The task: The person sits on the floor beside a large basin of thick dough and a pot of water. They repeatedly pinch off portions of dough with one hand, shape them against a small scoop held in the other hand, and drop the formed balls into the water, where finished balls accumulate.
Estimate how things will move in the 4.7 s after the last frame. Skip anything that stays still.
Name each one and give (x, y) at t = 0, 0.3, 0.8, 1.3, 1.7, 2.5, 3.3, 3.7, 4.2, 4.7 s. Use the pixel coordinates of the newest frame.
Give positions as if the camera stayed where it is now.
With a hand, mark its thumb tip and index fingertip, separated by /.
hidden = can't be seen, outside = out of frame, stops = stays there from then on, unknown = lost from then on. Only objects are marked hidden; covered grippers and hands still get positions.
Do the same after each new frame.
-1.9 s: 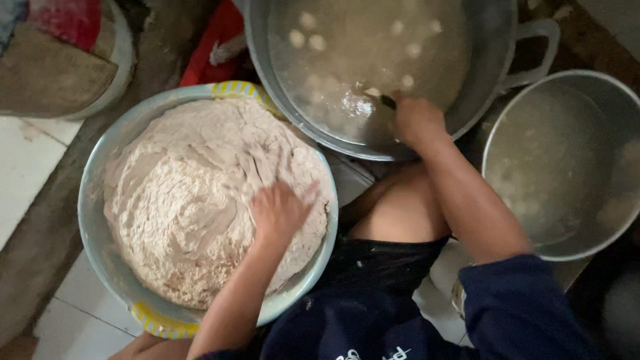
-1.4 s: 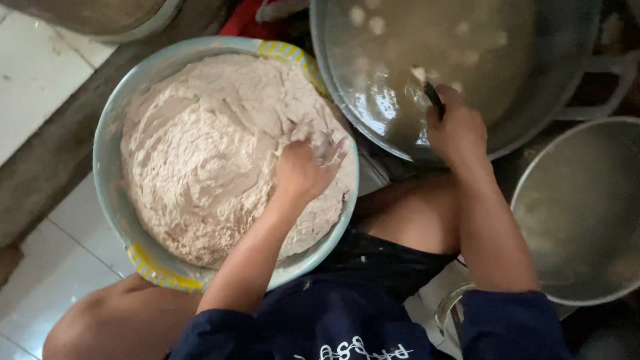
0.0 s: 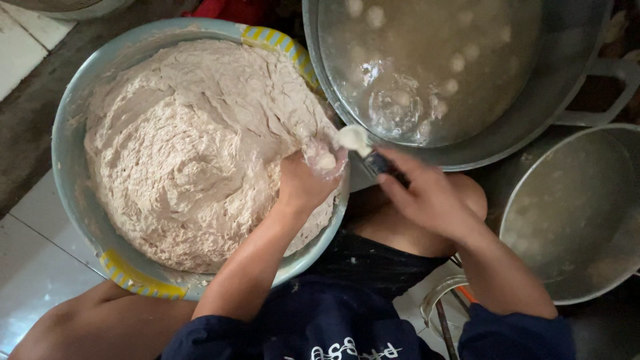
small white scoop with black handle: (367, 153) (348, 178) (406, 99) (439, 85) (425, 104) (351, 172) (368, 165) (366, 170) (399, 146) (352, 171)
left hand: (342, 153)/(332, 145) (336, 170)/(326, 159) (300, 191)/(268, 203) (318, 133)/(285, 144) (328, 158)/(309, 134) (341, 168)/(331, 152) (345, 160)/(330, 152) (347, 165)/(331, 156) (345, 157)/(330, 154) (339, 170)/(317, 161)
right hand: (384, 179)/(378, 146) (361, 201)/(348, 171) (408, 128)/(411, 92) (436, 108)/(444, 75) (438, 124)/(434, 102) (368, 193)/(359, 163) (385, 187)/(380, 158) (384, 192)/(374, 165) (410, 173)/(408, 146) (374, 191)/(360, 166)

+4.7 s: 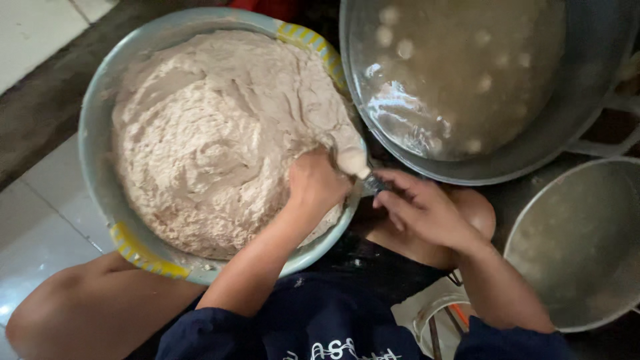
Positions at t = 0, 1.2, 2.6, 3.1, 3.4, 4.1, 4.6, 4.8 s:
small white scoop with black handle: (366, 175) (435, 98) (376, 174) (432, 141) (394, 166) (423, 138) (391, 75) (384, 60)
left hand: (353, 173)/(332, 162) (352, 142)/(332, 148) (360, 168)/(350, 154) (363, 165)/(331, 168) (359, 165)/(348, 157) (373, 191)/(342, 190) (338, 97)/(295, 106) (339, 115)/(301, 119)
right hand: (386, 196)/(374, 171) (440, 127)/(444, 106) (389, 201)/(385, 168) (437, 166)/(444, 139) (414, 191)/(408, 166) (442, 161)/(426, 140) (389, 87)/(386, 69) (383, 75)/(390, 51)

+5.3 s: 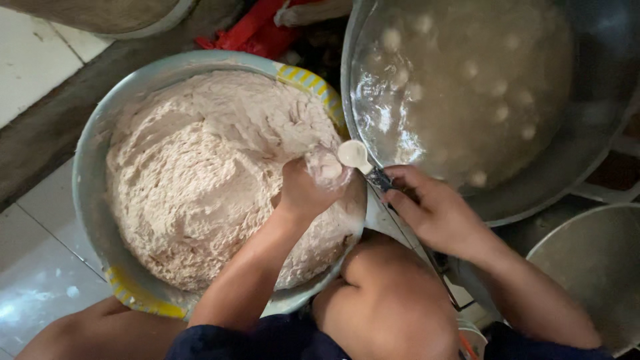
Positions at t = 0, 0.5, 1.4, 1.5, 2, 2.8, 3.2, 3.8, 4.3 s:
small white scoop with black handle: (369, 171) (387, 137) (369, 158) (388, 136) (369, 174) (404, 85) (396, 127) (367, 156) (388, 148)
left hand: (348, 163)/(336, 155) (352, 164)/(314, 156) (349, 168)/(327, 165) (356, 171)/(316, 166) (347, 172)/(333, 159) (336, 158)/(302, 162) (343, 156)/(331, 155) (345, 161)/(328, 160) (346, 162)/(335, 157)
right hand: (393, 195)/(385, 176) (401, 164)/(395, 138) (388, 184)/(379, 156) (398, 163)/(395, 132) (388, 199)/(383, 170) (407, 104)/(414, 79) (405, 154)/(403, 139) (389, 178)/(377, 155) (404, 170)/(397, 146)

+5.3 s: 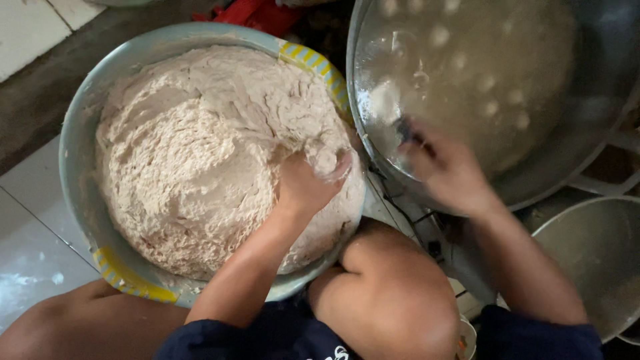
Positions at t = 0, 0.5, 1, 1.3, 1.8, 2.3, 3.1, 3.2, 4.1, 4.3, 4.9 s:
small white scoop with black handle: (399, 122) (370, 164) (459, 66) (444, 98) (366, 166) (407, 103) (367, 164) (401, 134) (377, 178) (367, 185) (418, 146)
left hand: (347, 156)/(333, 148) (350, 162)/(331, 152) (364, 169)/(316, 181) (345, 132)/(307, 132) (350, 151)/(342, 144) (356, 157)/(316, 154) (353, 157)/(331, 153) (352, 162)/(327, 160) (356, 171)/(346, 155) (350, 174)/(342, 162) (354, 163)/(340, 157)
right hand: (409, 150)/(408, 124) (386, 186)/(379, 153) (456, 89)/(467, 58) (444, 125)/(454, 104) (384, 193)/(381, 163) (415, 131)/(416, 99) (384, 187)/(374, 161) (409, 156)/(403, 130) (394, 204)/(388, 176) (388, 207)/(379, 181) (425, 169)/(425, 149)

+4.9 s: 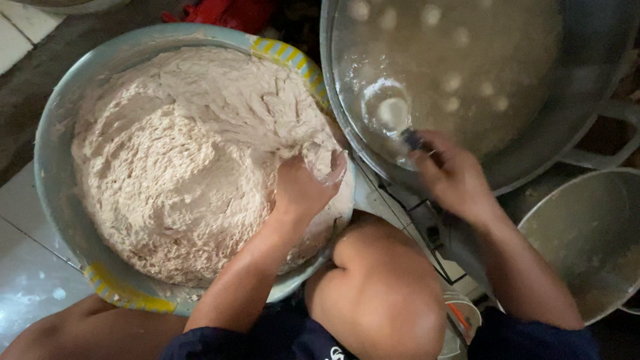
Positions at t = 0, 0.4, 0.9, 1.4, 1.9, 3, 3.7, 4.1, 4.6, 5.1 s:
small white scoop with black handle: (405, 133) (357, 181) (444, 107) (357, 179) (455, 91) (359, 173) (366, 171) (375, 158) (382, 156) (376, 160)
left hand: (341, 155)/(327, 151) (343, 170)/(329, 160) (344, 164)/(320, 163) (341, 168)/(336, 167) (316, 97)/(288, 110) (340, 167)/(322, 155) (345, 162)/(332, 152) (343, 163)/(319, 158) (346, 157)/(334, 149) (351, 168)/(329, 172)
right hand: (414, 156)/(413, 135) (377, 202)/(365, 177) (445, 132)/(446, 109) (375, 201)/(367, 172) (459, 112)/(464, 81) (379, 196)/(366, 174) (384, 193)/(377, 165) (394, 182)/(383, 155) (398, 176)/(389, 156) (392, 182)/(381, 159)

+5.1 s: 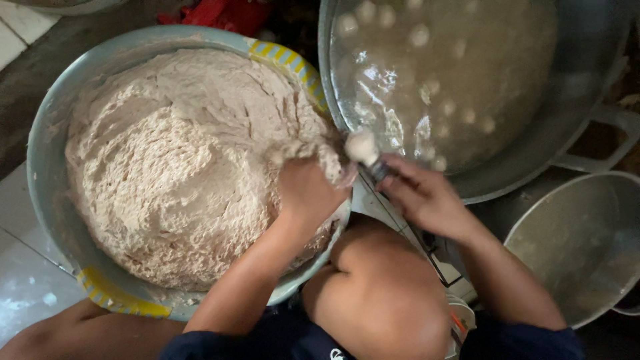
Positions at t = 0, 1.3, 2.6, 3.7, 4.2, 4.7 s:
small white scoop with black handle: (373, 163) (445, 106) (444, 115) (369, 184) (426, 147) (367, 192)
left hand: (349, 171)/(326, 175) (315, 165)/(293, 172) (331, 125)/(288, 118) (347, 182)/(337, 167) (347, 176)/(316, 178) (346, 181)/(337, 173)
right hand: (389, 185)/(378, 161) (445, 122)/(453, 93) (442, 136)/(449, 112) (388, 208)/(379, 180) (432, 172)/(434, 146) (382, 215)/(374, 185)

